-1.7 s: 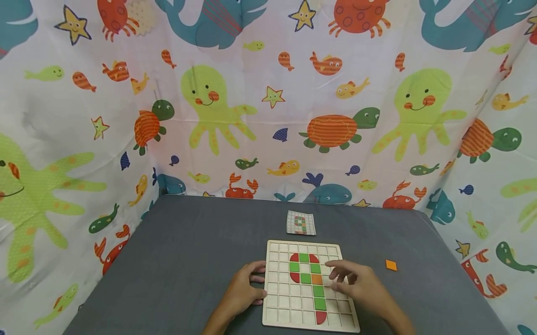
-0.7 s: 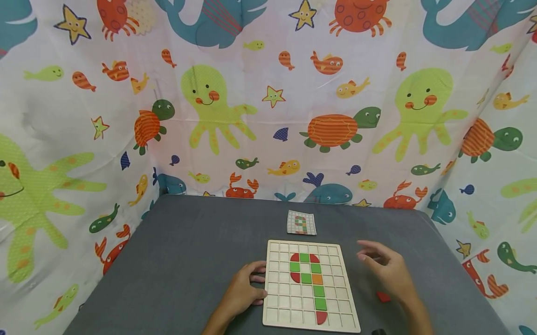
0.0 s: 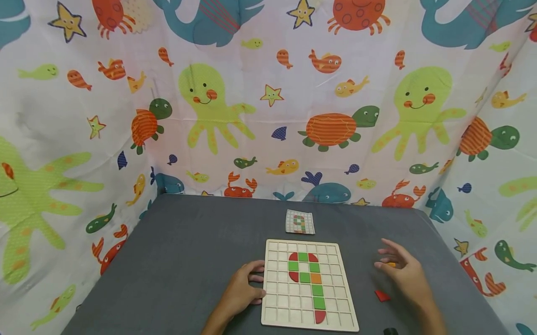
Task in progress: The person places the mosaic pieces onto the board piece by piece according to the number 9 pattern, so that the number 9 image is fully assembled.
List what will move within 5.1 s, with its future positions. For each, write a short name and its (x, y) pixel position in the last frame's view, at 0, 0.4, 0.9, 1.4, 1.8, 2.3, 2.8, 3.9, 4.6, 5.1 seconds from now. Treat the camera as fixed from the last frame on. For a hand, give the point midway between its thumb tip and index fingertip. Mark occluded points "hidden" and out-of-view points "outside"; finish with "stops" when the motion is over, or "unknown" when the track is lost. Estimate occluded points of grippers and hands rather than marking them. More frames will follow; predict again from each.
orange square mosaic tile: (391, 264) (391, 264) (391, 264) (389, 264) (386, 267) (385, 268) (381, 266) (350, 272) (334, 281) (324, 291)
right hand: (376, 248) (382, 251) (384, 255) (385, 258) (387, 261) (388, 263) (384, 261) (351, 266) (334, 276) (322, 284)

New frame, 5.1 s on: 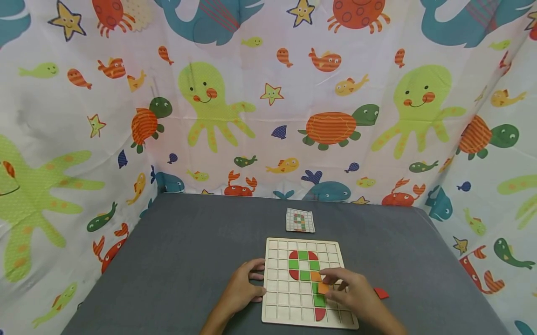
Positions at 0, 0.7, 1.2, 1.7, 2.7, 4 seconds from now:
orange square mosaic tile: (324, 288) (312, 300) (309, 309) (309, 312) stops
right hand: (322, 281) (310, 294) (306, 304) (305, 306) (307, 297) (348, 267)

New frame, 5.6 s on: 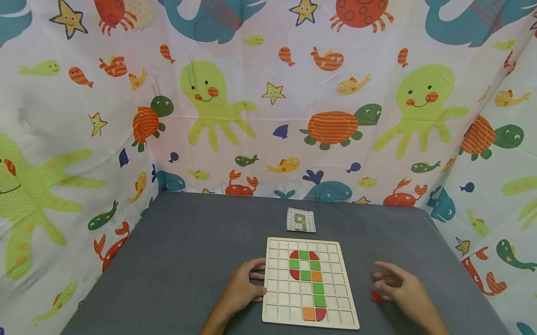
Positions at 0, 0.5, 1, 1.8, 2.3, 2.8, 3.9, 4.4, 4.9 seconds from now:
red quarter-circle mosaic tile: (378, 297) (376, 298) (376, 298) (369, 295) (369, 291) (363, 283) (324, 289) (310, 297) (300, 305)
right hand: (374, 272) (374, 284) (375, 285) (369, 285) (367, 284) (363, 277) (323, 281) (309, 289) (298, 297)

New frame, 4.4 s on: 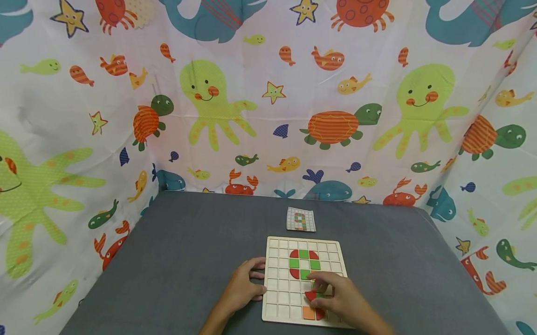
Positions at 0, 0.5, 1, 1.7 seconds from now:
red quarter-circle mosaic tile: (310, 296) (300, 304) (296, 309) (296, 311)
right hand: (309, 288) (298, 296) (293, 301) (292, 303)

